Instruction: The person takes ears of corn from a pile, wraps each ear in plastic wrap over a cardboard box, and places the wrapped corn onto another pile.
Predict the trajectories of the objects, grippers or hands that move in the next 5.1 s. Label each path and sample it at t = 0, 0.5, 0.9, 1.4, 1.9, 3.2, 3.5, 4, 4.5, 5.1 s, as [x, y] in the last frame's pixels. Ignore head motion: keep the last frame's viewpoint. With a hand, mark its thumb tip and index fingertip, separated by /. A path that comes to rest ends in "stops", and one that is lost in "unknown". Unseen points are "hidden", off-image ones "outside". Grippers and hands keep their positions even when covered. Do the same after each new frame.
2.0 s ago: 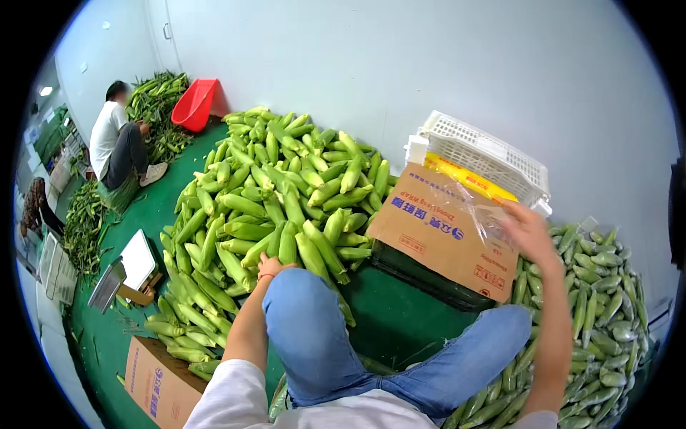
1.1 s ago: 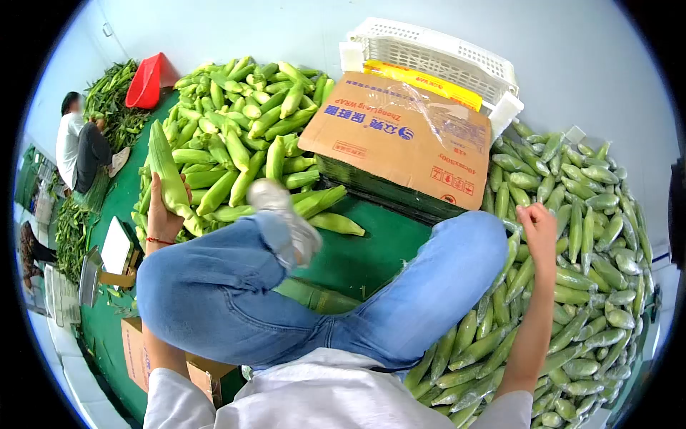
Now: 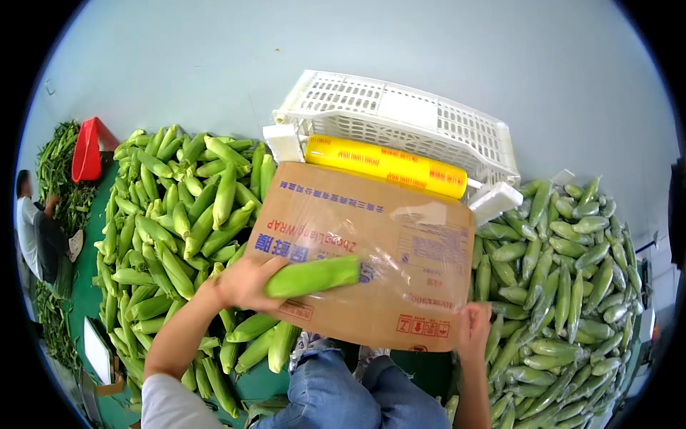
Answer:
green ear of corn: [312, 277] [368, 313] [360, 293] [377, 290] [358, 280] [395, 319] [362, 336] [366, 305] [449, 308] hidden
left hand: [281, 300]/[288, 265] [325, 327]/[344, 294] [347, 323]/[349, 291] [367, 290]/[366, 278] [354, 257]/[345, 234] [366, 247]/[368, 217] [313, 259]/[331, 228] [293, 253]/[314, 249] [401, 353]/[392, 297] [322, 288]/[329, 263]
right hand: [461, 312]/[461, 311] [436, 346]/[436, 345] [388, 294]/[399, 281] [392, 279]/[396, 278] [366, 289]/[372, 261] [391, 340]/[389, 325] [376, 308]/[350, 364] [398, 324]/[424, 296] [492, 290]/[492, 264] [529, 239]/[533, 226]

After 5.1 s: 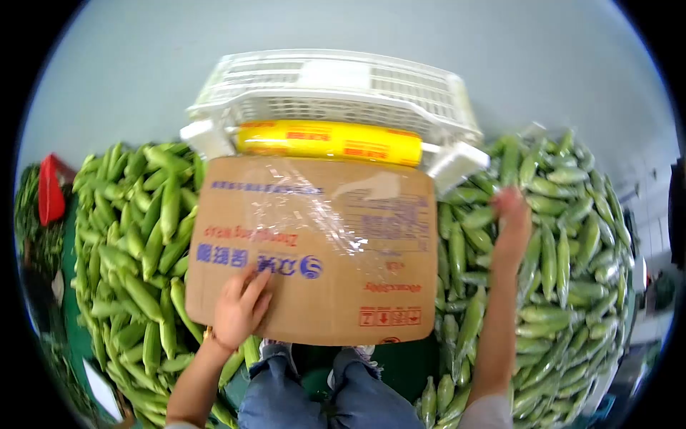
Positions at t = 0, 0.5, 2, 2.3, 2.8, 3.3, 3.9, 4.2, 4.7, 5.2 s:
green ear of corn: hidden [217, 358] [301, 282] [330, 315] [293, 245] [341, 342] [344, 328] [377, 306] [478, 260] hidden
left hand: [268, 298]/[268, 270] [215, 308]/[212, 305] [242, 248]/[245, 242] [310, 314]/[301, 289] [300, 224]/[303, 182] [321, 309]/[325, 268] [279, 319]/[295, 333] [342, 364]/[342, 308] [299, 332]/[305, 305] [275, 308]/[286, 289]
right hand: [505, 211]/[508, 194] [413, 310]/[413, 312] [327, 274]/[341, 263] [327, 288]/[350, 292] [306, 274]/[313, 238] [355, 314]/[318, 335] [401, 294]/[393, 279] [454, 283]/[432, 251] [461, 268]/[487, 252] [433, 267]/[451, 251]

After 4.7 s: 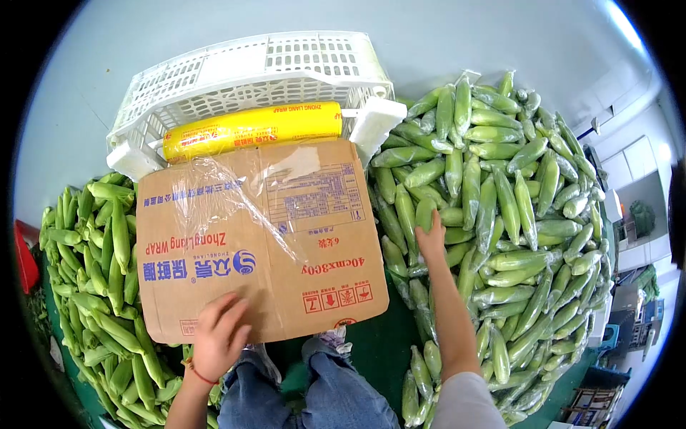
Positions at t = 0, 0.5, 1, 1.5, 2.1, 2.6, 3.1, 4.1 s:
plastic-wrapped ear of corn: [438, 279] [438, 279] [438, 279] [438, 279] [438, 279] [438, 279] [390, 306] [365, 347]
plastic-wrapped ear of corn: [487, 212] [487, 212] [487, 212] [487, 212] [486, 202] [411, 231] [408, 234] hidden
left hand: [245, 330]/[242, 302] [222, 311]/[226, 289] [225, 309]/[226, 287] [225, 311]/[227, 287] [227, 309]/[227, 287] [227, 309]/[227, 286] [227, 308]/[230, 286] [159, 244]/[157, 235]
right hand: [412, 230]/[437, 208] [385, 235]/[399, 215] [364, 238]/[383, 226] [360, 245]/[379, 233] [459, 198]/[482, 184] [394, 248]/[406, 222] [369, 329]/[366, 311] [323, 239]/[324, 234]

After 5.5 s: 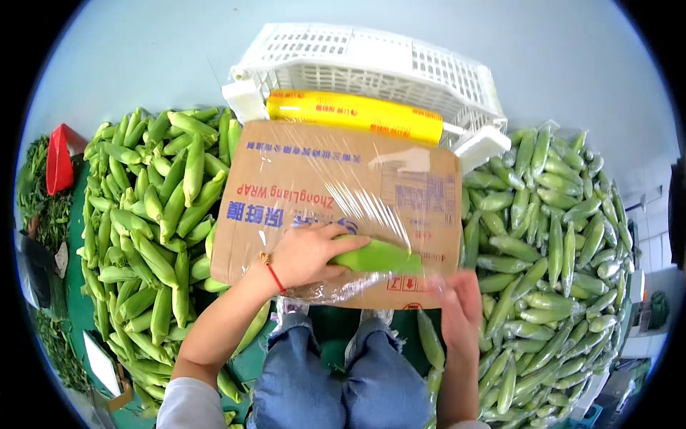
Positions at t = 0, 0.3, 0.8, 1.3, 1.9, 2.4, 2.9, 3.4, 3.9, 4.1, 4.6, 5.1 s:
green ear of corn: [372, 257] [331, 240] [348, 286] [342, 263] [325, 320] [351, 282] [368, 291] [474, 256] hidden hidden hidden hidden
green ear of corn: hidden hidden hidden hidden hidden hidden hidden hidden [234, 289] [231, 304] [227, 324] [379, 256]
left hand: [344, 274]/[361, 242] [286, 279]/[284, 261] [330, 281]/[320, 254] [334, 258]/[332, 218] [335, 186]/[341, 146] [327, 200]/[334, 182] [300, 255]/[323, 260] [410, 315]/[435, 277] [281, 187]/[280, 182] [249, 288]/[249, 282] [229, 331]/[219, 322] [342, 275]/[358, 242]
right hand: [422, 289]/[424, 276] [362, 244]/[377, 226] [362, 257]/[377, 254] [345, 278]/[349, 238] [343, 330]/[349, 291] [371, 254]/[312, 279] [426, 256]/[447, 219] [469, 259]/[490, 234] [420, 223]/[418, 218] [433, 281]/[431, 279] [420, 291]/[418, 286] [416, 309]/[424, 297]

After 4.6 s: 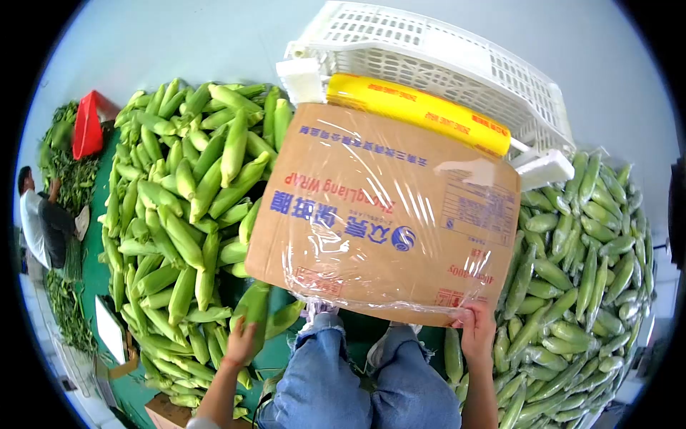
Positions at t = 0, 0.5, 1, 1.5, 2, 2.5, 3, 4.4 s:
green ear of corn: [252, 314] [441, 278] [392, 245] [393, 264] [394, 233] [363, 363] [392, 295] hidden
left hand: [253, 323]/[243, 311] [395, 291]/[420, 259] [349, 215]/[341, 208] [385, 244]/[388, 200] [387, 220]/[391, 170] [398, 187]/[400, 145] [363, 195]/[370, 189] [352, 183]/[360, 163]
right hand: [465, 312]/[464, 307] [464, 335]/[474, 323] [423, 244]/[439, 233] [403, 277]/[419, 245] [400, 263]/[409, 217] [396, 362]/[397, 321] [419, 296]/[362, 297] [465, 245]/[466, 229]

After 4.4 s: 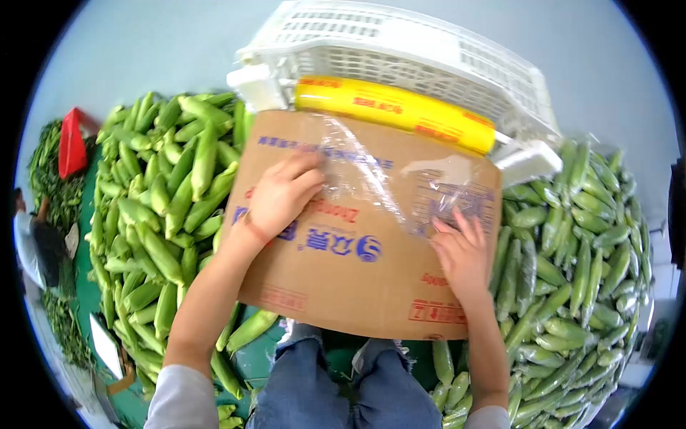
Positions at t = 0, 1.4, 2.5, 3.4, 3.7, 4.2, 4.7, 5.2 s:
green ear of corn: hidden [376, 273] [341, 219] [357, 295] [401, 333] [557, 262] hidden hidden
left hand: [310, 192]/[316, 171] [341, 304]/[344, 249] [356, 188]/[370, 142] [284, 238]/[301, 243] [344, 337]/[350, 306] [351, 330]/[369, 303] [340, 309]/[355, 291] [326, 295]/[337, 269]
right hand: [440, 252]/[440, 235] [399, 286]/[414, 262] [360, 245]/[370, 208] [388, 323]/[411, 285] [503, 264]/[496, 240] [537, 276]/[558, 266] [493, 306]/[507, 285] [513, 248]/[521, 227]

